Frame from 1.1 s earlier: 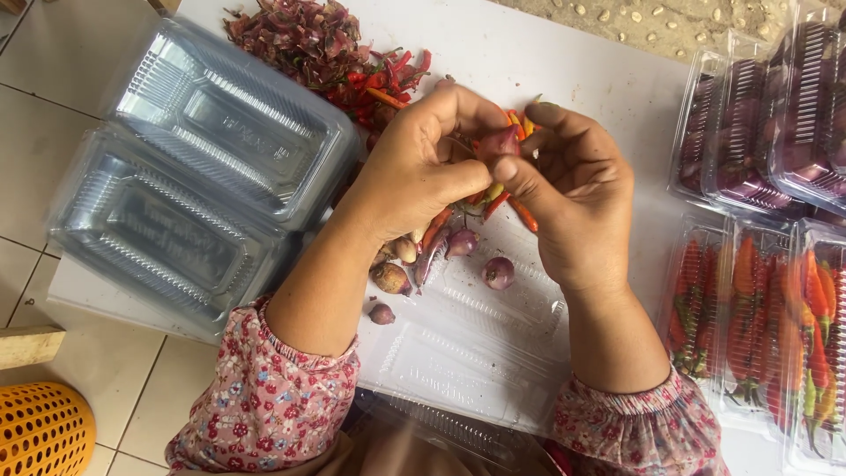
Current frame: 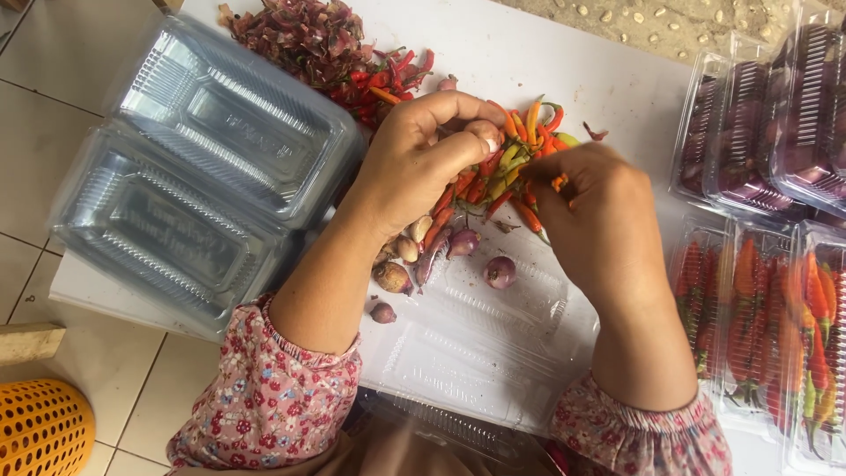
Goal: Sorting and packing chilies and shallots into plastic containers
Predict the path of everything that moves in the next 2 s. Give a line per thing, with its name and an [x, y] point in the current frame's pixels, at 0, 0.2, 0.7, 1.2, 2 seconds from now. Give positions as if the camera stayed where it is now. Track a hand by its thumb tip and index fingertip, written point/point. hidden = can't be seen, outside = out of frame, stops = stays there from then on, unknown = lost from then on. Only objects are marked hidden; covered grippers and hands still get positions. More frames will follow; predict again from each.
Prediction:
purple shallot: [482, 138] [479, 145] [477, 144] [488, 155] [478, 154]
right hand: [541, 194]/[522, 177] [525, 222]/[515, 213] [518, 212]/[529, 215] [512, 167]/[512, 156] [507, 162]/[509, 155]

